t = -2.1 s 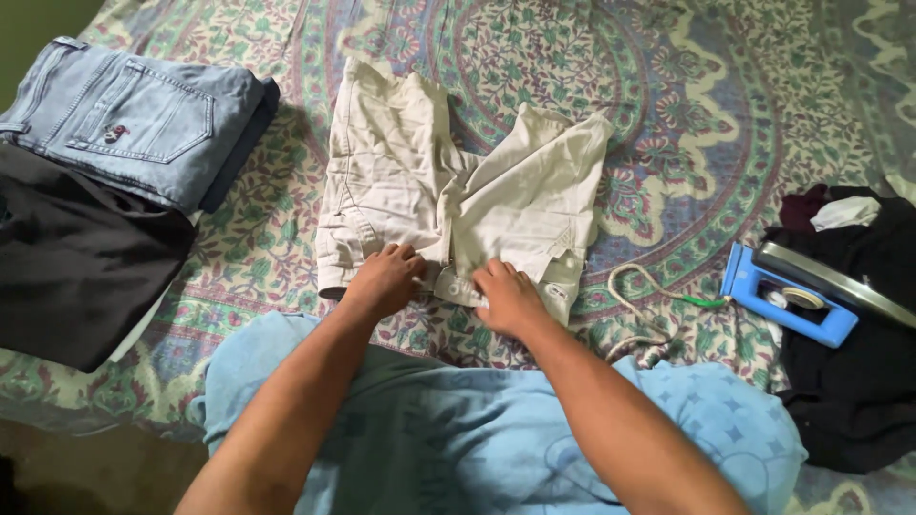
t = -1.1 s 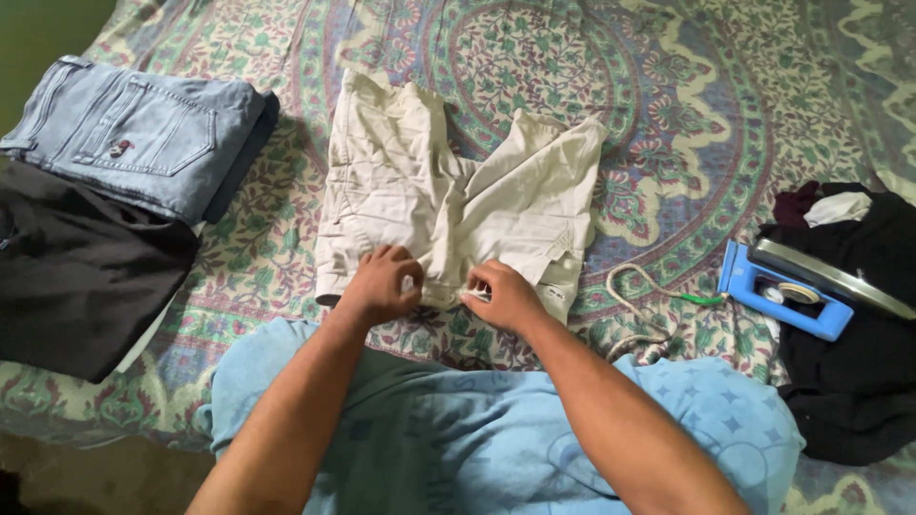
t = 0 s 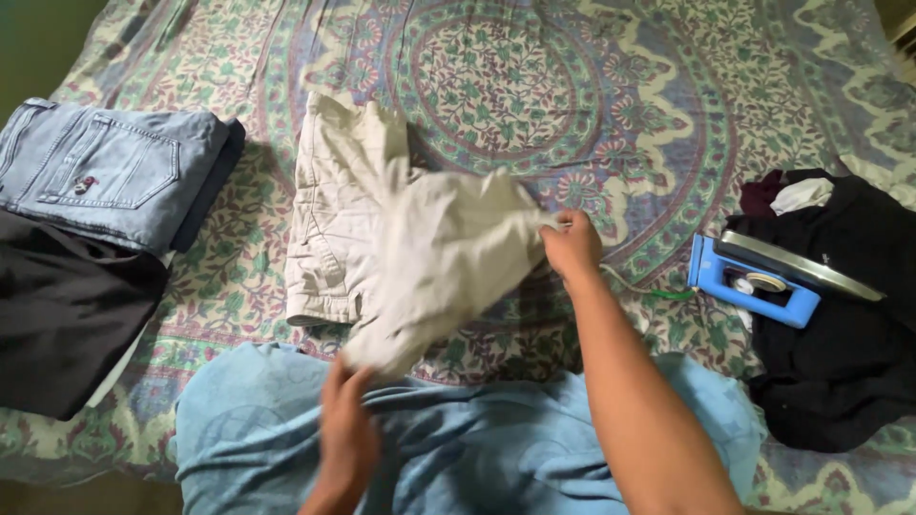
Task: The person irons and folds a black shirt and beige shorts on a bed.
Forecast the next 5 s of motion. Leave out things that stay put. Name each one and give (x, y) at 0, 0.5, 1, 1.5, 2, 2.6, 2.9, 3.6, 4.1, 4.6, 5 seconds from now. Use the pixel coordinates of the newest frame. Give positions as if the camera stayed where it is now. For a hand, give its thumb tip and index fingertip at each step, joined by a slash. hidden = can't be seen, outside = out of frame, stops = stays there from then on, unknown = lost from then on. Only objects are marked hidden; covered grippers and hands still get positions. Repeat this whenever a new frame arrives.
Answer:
beige shorts: (404, 236) (388, 252) (441, 353) (437, 47) (418, 173) (404, 199) (410, 199) (406, 195) (408, 209) (416, 213) (416, 215)
left hand: (366, 388)/(368, 360) (272, 346)/(281, 337) (61, 438)/(75, 395) outside (289, 237)/(290, 225) (294, 271)/(284, 270) (317, 278)/(302, 283) (315, 269)/(319, 274) (324, 300)/(305, 303) (338, 272)/(306, 252) (378, 270)/(347, 226)
right hand: (536, 233)/(552, 226) (518, 257)/(529, 256) (874, 340)/(893, 287) outside (580, 239)/(581, 232) (568, 289)/(568, 280) (558, 303)/(570, 290) (557, 283)/(559, 283) (561, 309)/(565, 311) (553, 261)/(562, 252) (541, 235)/(558, 233)

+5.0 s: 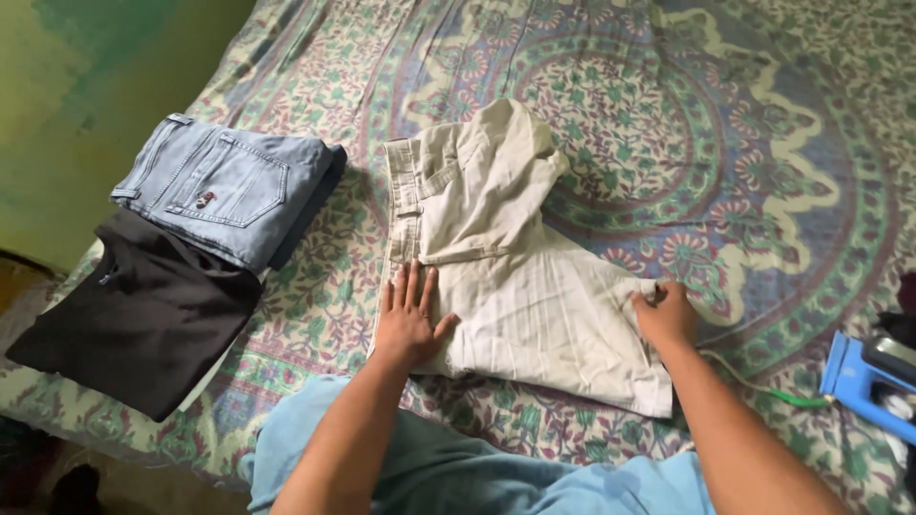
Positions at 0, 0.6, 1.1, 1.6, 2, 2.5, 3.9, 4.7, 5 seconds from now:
left hand: (454, 316)/(429, 267) (467, 325)/(454, 274) (483, 338)/(471, 281) (498, 360)/(482, 293) (509, 359)/(498, 298) (503, 350)/(493, 290) (403, 341)/(375, 322) (384, 344)/(372, 336) (432, 338)/(417, 288)
right hand: (633, 295)/(653, 296) (590, 302)/(612, 269) (550, 327)/(580, 279) (561, 330)/(585, 288) (538, 342)/(555, 295) (557, 326)/(588, 286) (643, 380)/(656, 355) (660, 389)/(675, 387) (606, 360)/(613, 299)

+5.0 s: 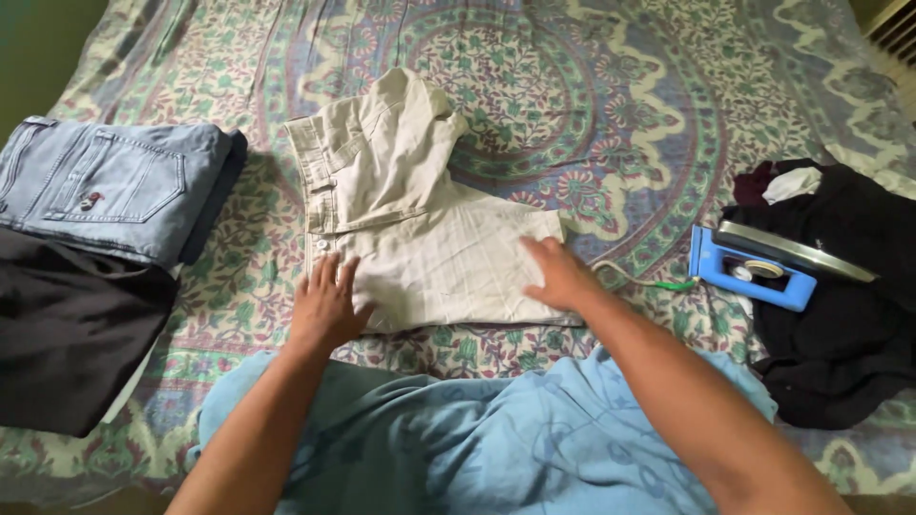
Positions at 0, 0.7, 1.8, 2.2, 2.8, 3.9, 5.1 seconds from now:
left hand: (368, 301)/(347, 256) (359, 277)/(344, 244) (439, 150)/(429, 146) (373, 262)/(356, 236) (328, 303)/(319, 313) (329, 262)/(310, 264) (320, 203)/(287, 191)
right hand: (529, 293)/(527, 239) (553, 252)/(571, 230) (571, 219)/(583, 221) (542, 251)/(552, 245) (569, 329)/(588, 331) (567, 282)/(592, 282) (546, 211)/(563, 189)

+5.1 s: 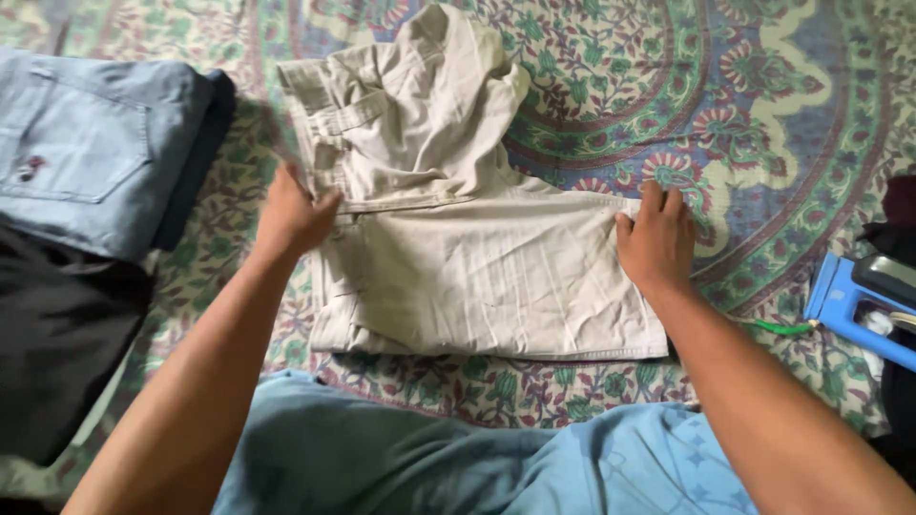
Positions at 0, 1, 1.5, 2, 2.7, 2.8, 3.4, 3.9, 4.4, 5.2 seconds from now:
blue clothes iron: (872, 308) (872, 308) (872, 308) (872, 308) outside outside (496, 342) (443, 308) (470, 346) (488, 315)
left hand: (331, 186)/(289, 167) (351, 334)/(319, 291) (462, 344)/(430, 259) (460, 347)/(430, 267) (411, 347)/(387, 273) (406, 342)/(377, 274) (386, 319)/(361, 269) (408, 312)/(381, 250) (421, 329)/(394, 251) (435, 337)/(416, 263)
right hand: (617, 217)/(644, 192) (626, 343)/(619, 328) (554, 339)/(565, 261) (703, 257)/(701, 265) (882, 296)/(869, 296) (901, 281)/(908, 275) (506, 311)/(508, 263) (458, 288)/(469, 238) (478, 328)/(496, 276) (495, 300)/(517, 249)

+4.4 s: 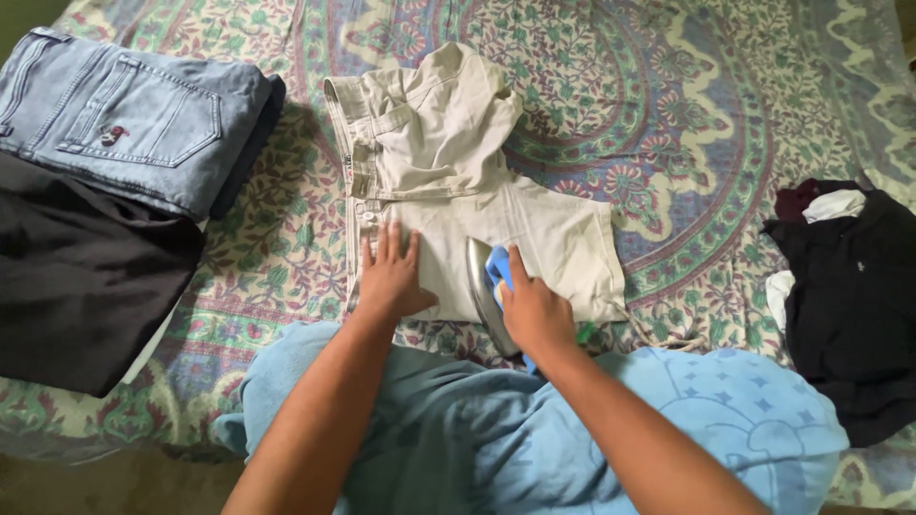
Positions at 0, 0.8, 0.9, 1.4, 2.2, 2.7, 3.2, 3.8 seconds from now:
blue clothes iron: (497, 295) (513, 272) (518, 281) (514, 237) (556, 244) (572, 248) (616, 253) (616, 253)
left hand: (436, 300)/(415, 228) (451, 304)/(436, 238) (453, 302)/(440, 238) (457, 305)/(442, 242) stops
right hand: (498, 287)/(513, 243) (509, 266)/(529, 223) (514, 278)/(533, 233) (513, 230)/(534, 191) (547, 242)/(569, 202) (561, 275)/(596, 229) (642, 310)/(653, 329) (642, 319)/(657, 317)

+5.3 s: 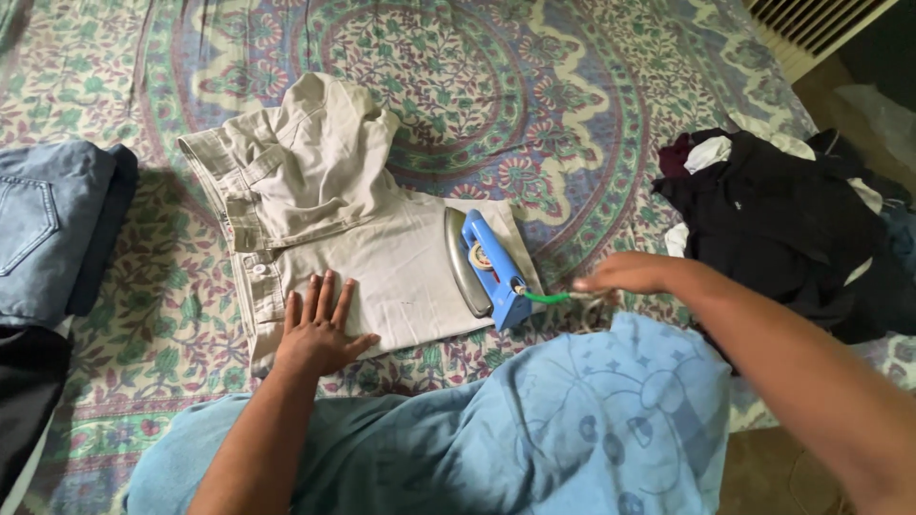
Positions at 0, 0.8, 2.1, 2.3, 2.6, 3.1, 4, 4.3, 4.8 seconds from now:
blue clothes iron: (482, 265) (482, 265) (482, 265) (468, 267) (477, 235) (498, 241) (515, 263) (485, 282) (392, 313)
left hand: (378, 337)/(349, 278) (379, 338)/(352, 280) (380, 342)/(353, 284) (378, 342)/(349, 284) (380, 338)/(353, 281) (379, 338)/(351, 281) (370, 339)/(345, 280) (260, 338)/(229, 331) (269, 346)/(258, 350)
right hand: (582, 282)/(605, 298) (689, 422)/(670, 418) (539, 270)/(547, 236) (488, 282)/(490, 229) (508, 252)/(495, 202) (532, 256)/(522, 205) (548, 259)/(539, 225) (534, 267)/(510, 241) (459, 293)/(427, 267)

